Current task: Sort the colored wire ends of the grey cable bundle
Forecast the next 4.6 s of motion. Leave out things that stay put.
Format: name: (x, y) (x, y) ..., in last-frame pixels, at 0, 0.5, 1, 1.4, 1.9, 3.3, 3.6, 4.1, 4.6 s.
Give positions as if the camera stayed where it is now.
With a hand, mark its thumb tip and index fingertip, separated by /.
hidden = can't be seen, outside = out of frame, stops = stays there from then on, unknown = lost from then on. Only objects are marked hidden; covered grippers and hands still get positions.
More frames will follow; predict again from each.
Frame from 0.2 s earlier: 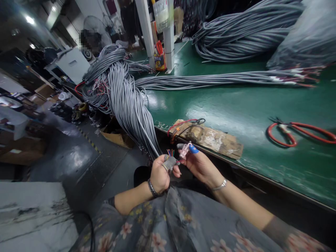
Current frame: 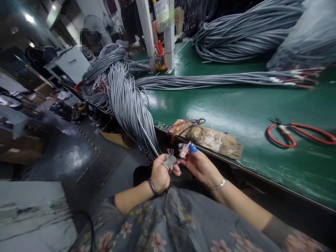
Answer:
grey cable with fanned colored wire ends: (171, 156) (173, 158) (173, 161) (174, 169) (169, 162) (170, 162) (174, 161) (175, 160) (173, 162)
left hand: (176, 156)/(173, 162) (179, 157)/(175, 165) (178, 163)/(175, 170) (190, 177)/(181, 177) (179, 161)/(176, 169) (176, 163)/(173, 170) (181, 163)/(179, 170) (184, 162)/(179, 169) (180, 164)/(176, 171)
right hand: (189, 144)/(181, 147) (190, 145)/(182, 146) (187, 157)/(182, 163) (177, 166)/(181, 170) (178, 164)/(181, 166) (190, 150)/(182, 156) (189, 146)/(185, 155) (189, 143)/(180, 147) (188, 145)/(182, 149)

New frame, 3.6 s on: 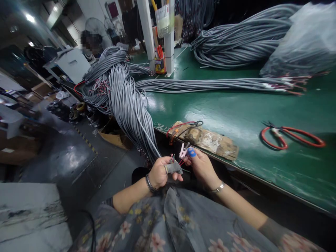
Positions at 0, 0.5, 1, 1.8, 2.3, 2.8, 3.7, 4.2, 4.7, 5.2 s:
left hand: (180, 163)/(178, 170) (183, 162)/(178, 169) (179, 164)/(175, 171) (183, 161)/(178, 168) (179, 160)/(176, 167) (182, 159)/(178, 167) (179, 159)/(176, 165) (179, 160)/(175, 167) (184, 172)/(178, 174) (179, 163)/(175, 171)
right hand: (188, 147)/(184, 156) (188, 143)/(179, 148) (187, 146)/(181, 150) (190, 145)/(180, 149) (188, 146)/(181, 149) (187, 143)/(180, 147) (189, 145)/(179, 149) (189, 143)/(181, 146) (177, 167)/(179, 169) (179, 165)/(178, 165)

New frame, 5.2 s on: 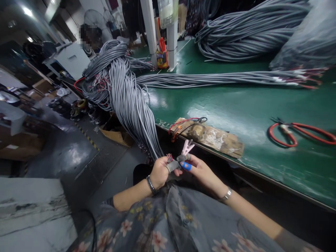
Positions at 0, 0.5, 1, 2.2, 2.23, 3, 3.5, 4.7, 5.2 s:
left hand: (181, 161)/(177, 169) (181, 165)/(178, 172) (177, 160)/(176, 166) (185, 160)/(181, 166) (185, 160)/(181, 167) (184, 156)/(181, 163) (182, 166)/(178, 171) (187, 94)/(187, 85) (192, 92)/(189, 82)
right hand: (181, 162)/(181, 162) (179, 161)/(181, 163) (192, 149)/(185, 155) (196, 139)/(181, 146) (196, 139)/(181, 146) (192, 141)/(182, 146) (195, 148)/(185, 153) (220, 115)/(212, 119) (221, 115)/(214, 120)

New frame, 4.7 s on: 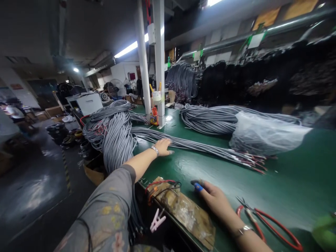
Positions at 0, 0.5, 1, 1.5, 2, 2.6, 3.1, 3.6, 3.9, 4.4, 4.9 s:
bunch of grey cables with colored ends: (192, 146) (192, 146) (192, 146) (192, 146) (185, 146) (185, 146) (186, 147) (187, 155) (191, 158) stops
left hand: (172, 152)/(172, 144) (176, 151)/(174, 142) (157, 136)/(157, 132) (154, 138)/(155, 134) (148, 147)/(152, 144) (158, 147)/(156, 141) (156, 151)/(153, 146) (158, 159)/(159, 147) (168, 164)/(167, 154) (164, 159)/(168, 156) (161, 159)/(164, 158)

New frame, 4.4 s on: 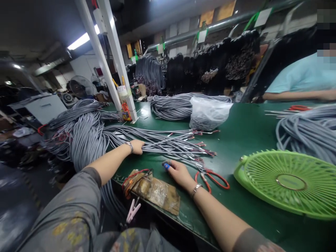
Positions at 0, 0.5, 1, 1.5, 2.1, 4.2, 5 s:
bunch of grey cables with colored ends: (160, 147) (156, 148) (150, 138) (144, 139) (33, 164) (88, 246) outside
left hand: (139, 153)/(143, 149) (136, 154)/(139, 152) (137, 148)/(137, 145) (151, 141)/(149, 140) (46, 127)/(54, 133) (121, 240)/(122, 233) (117, 239)/(124, 217)
right hand: (165, 164)/(162, 167) (165, 165)/(164, 170) (165, 166)/(165, 170) (168, 166)/(167, 162) (169, 167)/(166, 165) (167, 171)/(165, 170) outside

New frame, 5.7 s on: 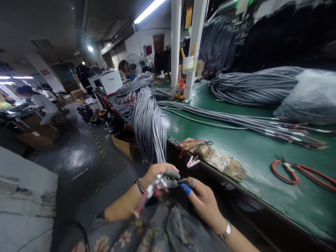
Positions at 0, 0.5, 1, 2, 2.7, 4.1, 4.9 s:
bunch of grey cables with colored ends: (162, 181) (163, 180) (164, 176) (166, 169) (161, 165) (163, 166) (171, 159)
left hand: (173, 175)/(176, 173) (177, 180)/(177, 179) (177, 176)/(174, 178) (182, 172)/(175, 177) (176, 168)/(171, 173) (176, 171)/(170, 175) (188, 175)/(180, 176)
right hand: (183, 185)/(181, 191) (182, 178)/(183, 187) (179, 171)/(179, 176) (180, 168)/(179, 172) (179, 171)/(181, 177) (176, 168)/(177, 172) (200, 157)/(188, 159)

